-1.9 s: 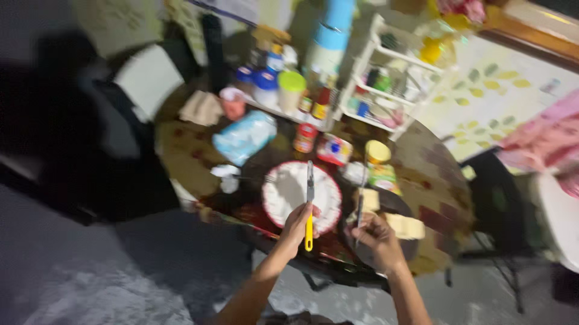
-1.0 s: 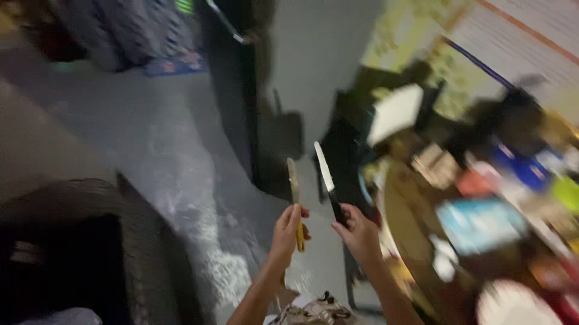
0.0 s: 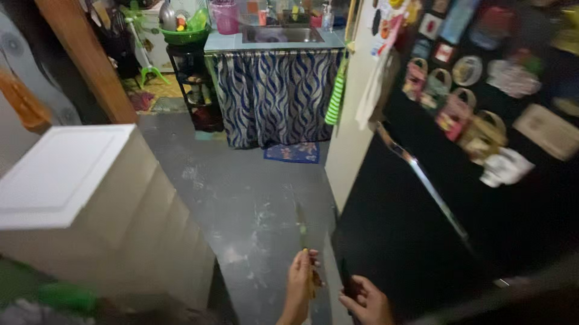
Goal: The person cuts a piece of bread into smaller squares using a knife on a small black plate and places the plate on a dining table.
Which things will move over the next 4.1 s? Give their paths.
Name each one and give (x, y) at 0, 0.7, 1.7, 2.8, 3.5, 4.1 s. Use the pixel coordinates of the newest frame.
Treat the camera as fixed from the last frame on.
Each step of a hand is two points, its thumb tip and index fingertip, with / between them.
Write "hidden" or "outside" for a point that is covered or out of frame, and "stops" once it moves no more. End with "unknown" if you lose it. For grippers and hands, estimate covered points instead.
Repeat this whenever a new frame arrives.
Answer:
yellow-handled knife: (305, 248) (286, 184) (255, 84) (268, 93) (274, 98) hidden
black-handled knife: (343, 262) (318, 162) (295, 87) (298, 81) (291, 78) (283, 90)
left hand: (304, 255)/(317, 258) (284, 191)/(288, 189) (253, 87)/(254, 87) (267, 94)/(265, 95) (274, 99)/(271, 98) (266, 101)/(262, 104)
right hand: (342, 295)/(346, 281) (322, 188)/(323, 179) (290, 102)/(293, 99) (294, 91)/(299, 88) (289, 89)/(292, 86) (281, 100)/(287, 97)

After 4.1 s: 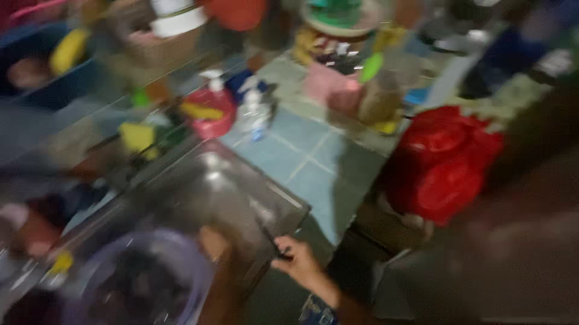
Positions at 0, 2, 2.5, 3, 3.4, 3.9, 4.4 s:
black-handled knife: (264, 229) hidden outside outside hidden hidden hidden
left hand: (221, 220)/(213, 224) outside outside outside unknown

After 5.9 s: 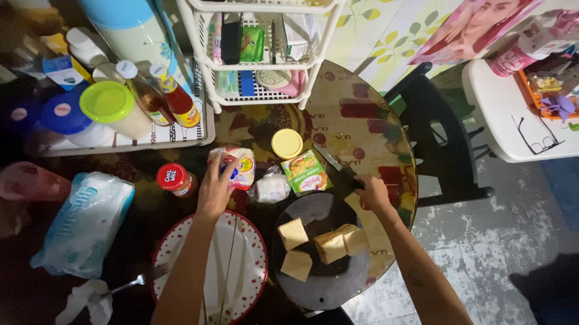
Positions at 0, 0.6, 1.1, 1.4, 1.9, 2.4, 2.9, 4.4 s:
black-handled knife: (339, 167) (339, 160) (330, 161) (331, 159) (331, 161) (331, 161) (323, 148) (283, 138)
printed bread bag: (233, 168) (237, 155) (250, 156) stops
red-lidded spread jar: (176, 180) (176, 180) (176, 180) (182, 179) (191, 179) (211, 167) (209, 162) (204, 158)
left hand: (234, 187)/(236, 159) (239, 173)/(232, 158) (251, 172)/(250, 152) (225, 179)/(211, 144) (200, 185)/(191, 162) (219, 170)/(208, 148) (222, 171)/(197, 136) (238, 259)/(205, 240)
right hand: (357, 190)/(357, 175) (352, 186)/(355, 172) (346, 186)/(348, 173) (347, 184)/(348, 171) (346, 186)/(347, 176) (345, 185)/(348, 177) (336, 173)/(341, 165) (336, 195)/(334, 181)

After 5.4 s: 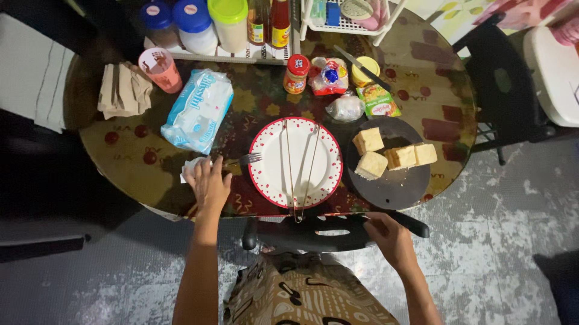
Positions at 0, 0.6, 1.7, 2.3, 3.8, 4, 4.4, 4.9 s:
metal fork: (237, 162) (232, 152) (224, 166) (231, 146) (277, 104) (368, 72) (431, 79) (438, 79)
metal tongs: (301, 172) (301, 172) (293, 159) (330, 152) (429, 120) (534, 100) (552, 101) (526, 91)
white plate with red rim: (295, 162) (295, 162) (295, 162) (295, 162) (351, 135) (429, 112) (470, 107) (460, 102)
left hand: (230, 175)/(220, 157) (222, 160)/(222, 159) (231, 179)/(225, 183) (239, 165)/(236, 162) (286, 126)/(279, 124) (359, 101)/(350, 96) (415, 99)/(409, 96) (416, 102)/(414, 97)
right hand: (366, 226)/(369, 214) (363, 231)/(366, 219) (282, 192)/(306, 167) (328, 190)/(338, 183) (396, 167)/(414, 162) (468, 152)/(490, 155) (503, 137)/(517, 139) (491, 125)/(501, 126)

